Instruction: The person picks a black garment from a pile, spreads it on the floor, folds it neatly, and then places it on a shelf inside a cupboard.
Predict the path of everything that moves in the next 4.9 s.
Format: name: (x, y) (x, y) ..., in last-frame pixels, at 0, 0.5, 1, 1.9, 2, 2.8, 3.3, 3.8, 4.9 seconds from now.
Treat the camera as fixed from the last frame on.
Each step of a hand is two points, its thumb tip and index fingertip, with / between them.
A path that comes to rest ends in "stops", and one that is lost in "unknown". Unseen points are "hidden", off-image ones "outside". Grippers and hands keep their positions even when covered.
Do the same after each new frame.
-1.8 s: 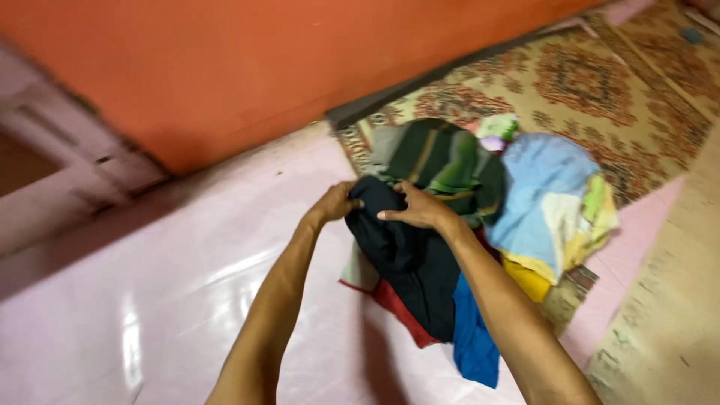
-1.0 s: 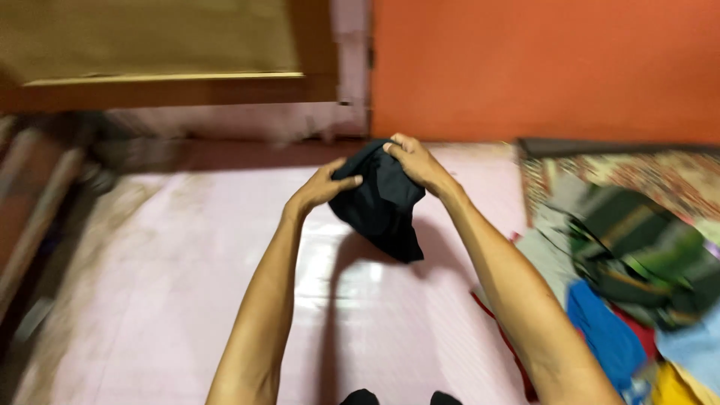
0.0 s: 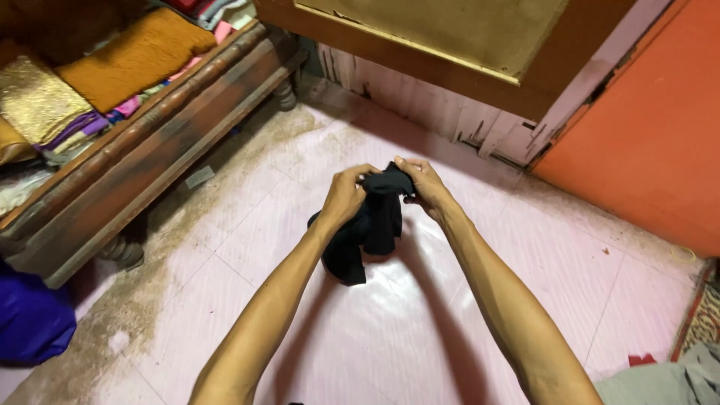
black T-shirt: (362, 223) (374, 212) (370, 204) (369, 196) (368, 195) (386, 220) (376, 260) (344, 130) (351, 218)
left hand: (374, 184)/(383, 173) (388, 159)/(393, 154) (385, 139)/(397, 128) (329, 131)/(332, 134) (332, 133)/(334, 135) (343, 188)/(347, 182) (328, 229)/(330, 233) (285, 109)/(289, 95) (325, 288)/(311, 287)
right hand: (394, 157)/(403, 162) (419, 178)/(417, 169) (417, 198)/(419, 195) (423, 183)/(424, 180) (425, 182)/(428, 177) (426, 210)/(435, 204) (414, 239)/(413, 239) (418, 127)/(399, 102) (427, 306)/(428, 301)

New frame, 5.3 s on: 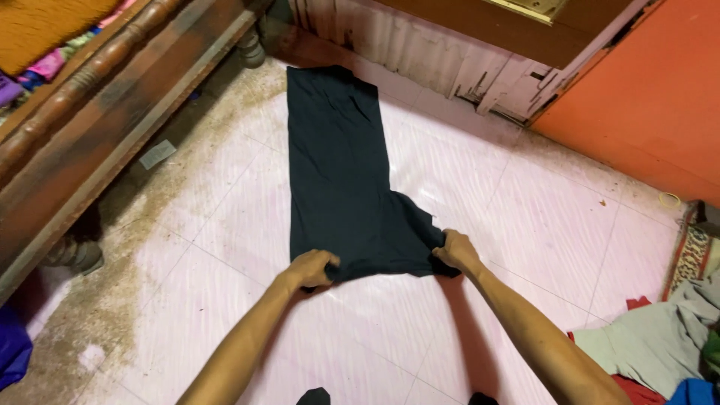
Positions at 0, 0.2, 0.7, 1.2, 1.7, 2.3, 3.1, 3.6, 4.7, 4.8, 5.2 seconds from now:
black T-shirt: (343, 189) (345, 211) (338, 206) (341, 204) (341, 204) (349, 212) (339, 237) (334, 239) (338, 239) (341, 239) (345, 257)
left hand: (334, 281)/(340, 268) (341, 300)/(328, 291) (417, 238)/(424, 222) (429, 228)/(432, 211) (430, 216)/(431, 206) (330, 249)/(323, 204) (340, 247)/(352, 228) (378, 230)/(380, 229) (385, 237)/(383, 202) (370, 231)/(356, 196) (347, 284)/(330, 231)
right hand: (431, 251)/(440, 240) (440, 275)/(448, 268) (439, 270)/(447, 260) (447, 264)/(455, 258) (446, 272)/(454, 271) (428, 238)/(428, 230) (400, 245)/(401, 235) (406, 251)/(406, 245) (424, 250)/(428, 247) (426, 251)/(428, 247) (438, 265)/(437, 267)

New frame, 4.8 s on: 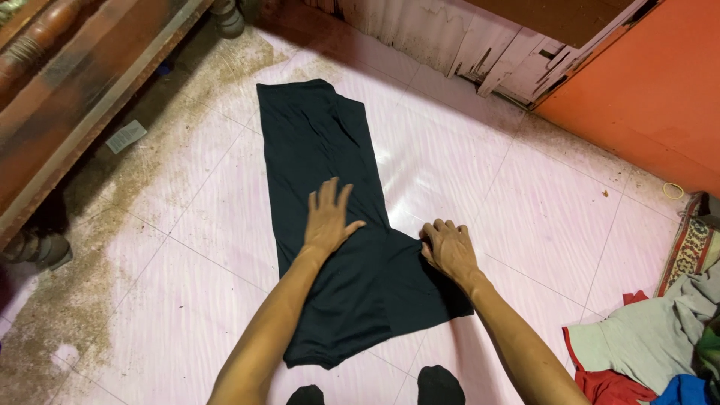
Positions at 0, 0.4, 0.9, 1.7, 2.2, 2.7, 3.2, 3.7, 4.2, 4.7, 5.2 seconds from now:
black T-shirt: (334, 233) (338, 252) (342, 276) (336, 240) (339, 238) (341, 237) stops
left hand: (365, 225)/(351, 187) (341, 282)/(323, 224) (321, 229)/(311, 203) (284, 131)/(275, 132) (279, 128)/(284, 124) (282, 135)/(283, 119) (285, 132)/(287, 126) (285, 138)/(299, 125) (289, 139)/(290, 131) (289, 132)/(284, 128) (289, 129)/(282, 126)
right hand: (425, 246)/(427, 241) (437, 259)/(435, 261) (390, 212)/(395, 204) (357, 145)/(377, 143) (377, 123)/(381, 112) (369, 129)/(379, 113) (357, 136)/(341, 129) (352, 144)/(344, 133) (377, 125)/(376, 125) (364, 118)/(376, 108) (363, 151)/(374, 144)

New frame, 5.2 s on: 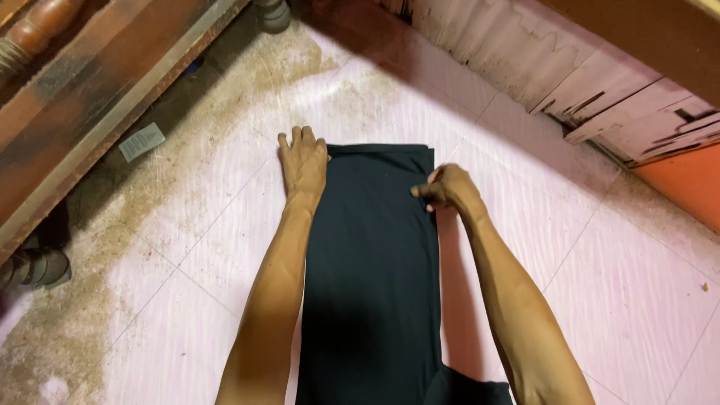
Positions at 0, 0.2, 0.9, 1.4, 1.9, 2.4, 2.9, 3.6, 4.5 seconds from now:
black T-shirt: (371, 292) (372, 292) (374, 316) (373, 316) (375, 301) (375, 311) (373, 317) (372, 323) (373, 300)
left hand: (325, 157)/(317, 154) (324, 158)/(317, 151) (368, 234)/(355, 187) (339, 224)/(328, 193) (335, 186)/(330, 155) (324, 214)/(319, 218) (332, 232)/(320, 220) (329, 237)/(316, 230) (340, 179)/(326, 174)
right hand: (411, 199)/(425, 190) (424, 194)/(434, 188) (432, 225)/(435, 232) (422, 212)/(429, 209) (429, 174)/(433, 175) (430, 227)/(437, 228) (430, 243)/(438, 246) (436, 265)/(441, 268) (421, 186)/(427, 189)

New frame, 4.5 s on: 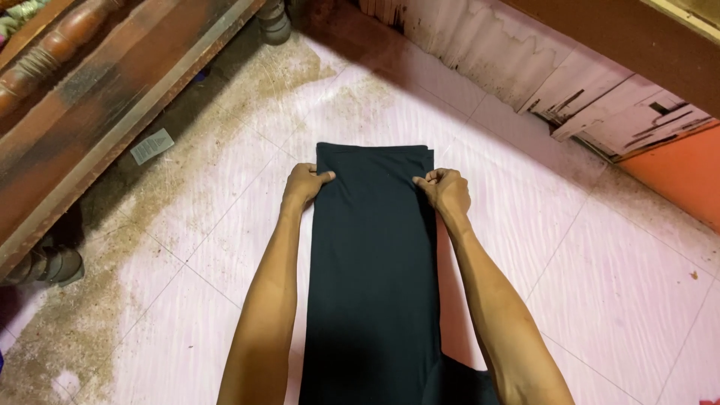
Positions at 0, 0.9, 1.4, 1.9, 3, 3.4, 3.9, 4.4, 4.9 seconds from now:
black T-shirt: (374, 292) (374, 288) (377, 286) (372, 307) (374, 230) (371, 232) (371, 250) (376, 247) (372, 239)
left hand: (340, 176)/(327, 173) (331, 156)/(324, 155) (337, 153)/(321, 139) (353, 244)/(347, 215) (342, 223)/(356, 162) (356, 271)/(345, 230) (311, 385)/(326, 295) (311, 356)/(311, 340) (300, 351)/(298, 348)
right hand: (418, 183)/(424, 185) (423, 159)/(431, 161) (423, 152)/(433, 149) (437, 201)/(441, 188) (405, 218)/(400, 162) (410, 247)/(413, 214) (439, 295)/(432, 257) (335, 339)/(334, 336) (309, 340)/(307, 339)

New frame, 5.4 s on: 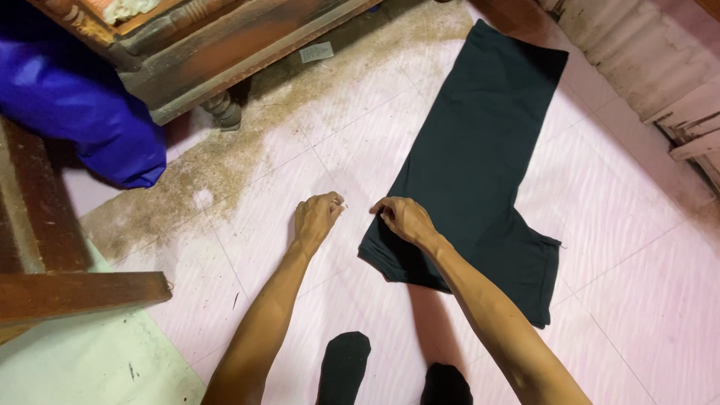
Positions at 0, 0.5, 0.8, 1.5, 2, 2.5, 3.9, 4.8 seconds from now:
left hand: (339, 212)/(341, 205) (426, 224)/(439, 198) (465, 230)/(478, 206) (491, 248)/(509, 205) (482, 260)/(495, 221) (475, 273)/(488, 235) (530, 317)/(540, 314) (445, 277)/(447, 275)
right hand: (383, 219)/(376, 215) (493, 232)/(493, 221) (561, 255)/(564, 243) (565, 258)/(570, 243) (554, 256)/(559, 251) (554, 259)/(559, 254) (552, 249)/(556, 247) (475, 210)/(476, 205)

